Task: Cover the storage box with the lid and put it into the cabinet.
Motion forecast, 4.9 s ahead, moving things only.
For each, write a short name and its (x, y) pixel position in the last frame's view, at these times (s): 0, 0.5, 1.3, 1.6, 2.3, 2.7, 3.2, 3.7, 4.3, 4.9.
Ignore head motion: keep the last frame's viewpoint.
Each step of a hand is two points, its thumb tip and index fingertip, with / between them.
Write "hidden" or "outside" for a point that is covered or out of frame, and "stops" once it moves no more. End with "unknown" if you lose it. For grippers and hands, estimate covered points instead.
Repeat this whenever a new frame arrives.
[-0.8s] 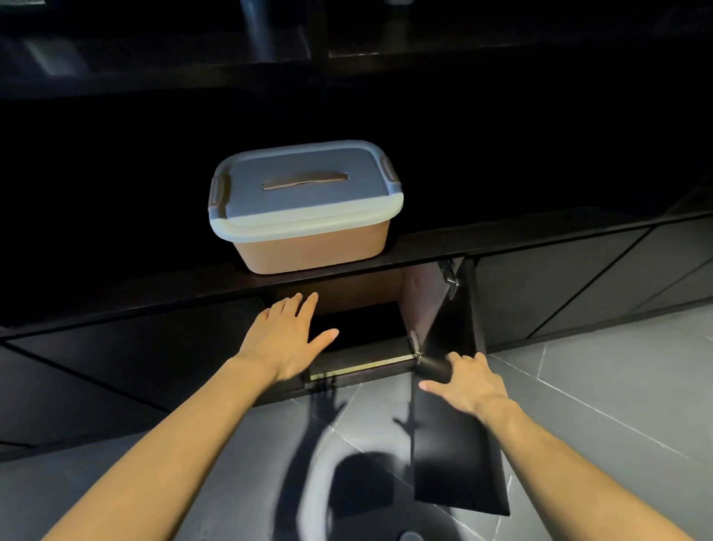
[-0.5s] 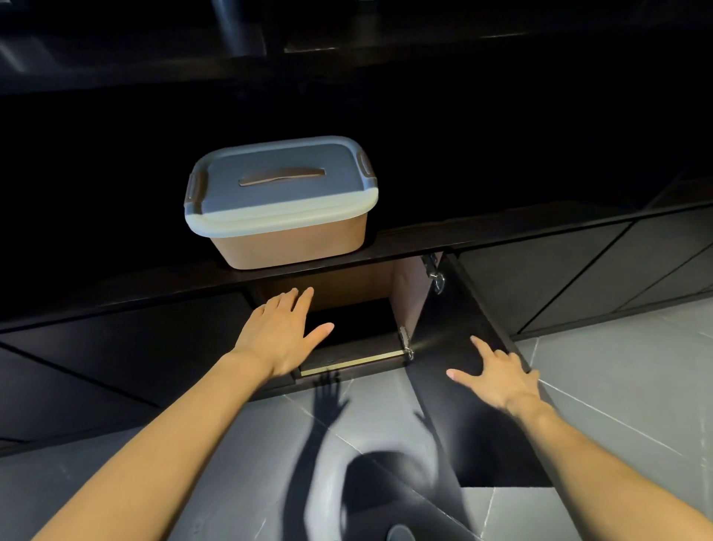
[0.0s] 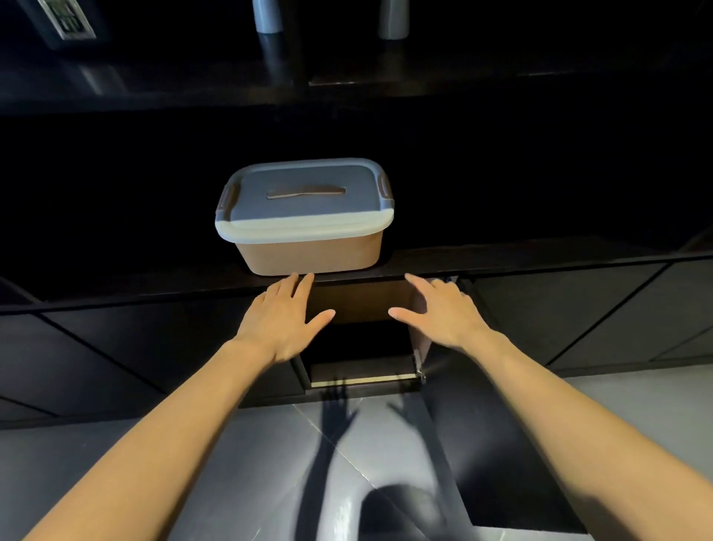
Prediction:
lidded storage box with orange handle: (306, 215) (306, 215) (307, 213) (307, 222) (330, 339) (351, 368) (352, 383) (357, 381) (356, 378) (358, 370)
left hand: (333, 306)/(310, 265) (277, 218)/(251, 186) (270, 198)/(250, 199) (267, 205)/(248, 220) (280, 333)/(250, 301) (315, 361)/(293, 335) (329, 379)/(312, 361) (337, 381)/(321, 365) (336, 376)/(322, 364) (340, 362)/(329, 353)
right hand: (391, 306)/(409, 269) (343, 205)/(368, 180) (341, 196)/(370, 177) (343, 201)/(374, 197) (375, 314)/(408, 281) (387, 352)/(416, 331) (376, 375)/(395, 357) (376, 374)/(391, 356) (375, 368)/(393, 355) (376, 363)/(388, 350)

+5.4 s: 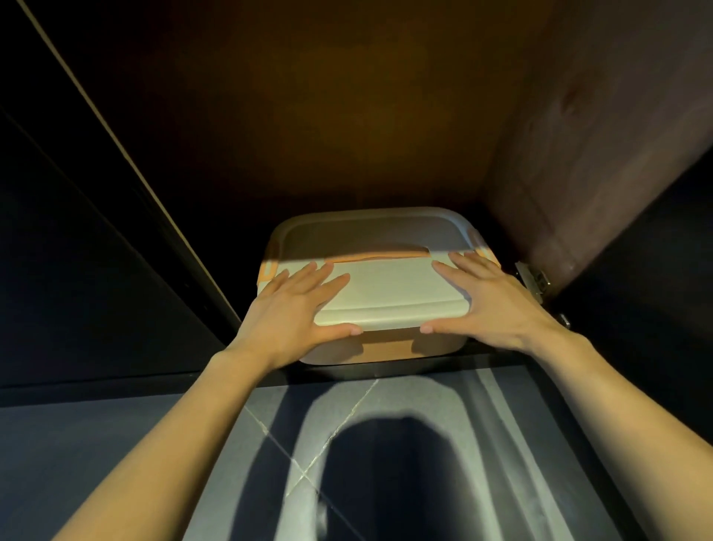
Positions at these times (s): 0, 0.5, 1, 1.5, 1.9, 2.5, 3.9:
lidded storage box with orange handle: (377, 286) (376, 256) (376, 251) (413, 126) (413, 126) (413, 126) hidden
left hand: (358, 329)/(349, 269) (358, 306)/(347, 257) (360, 297)/(342, 249) outside unknown
right hand: (426, 326)/(432, 256) (417, 305)/(423, 241) (410, 300)/(423, 235) unknown

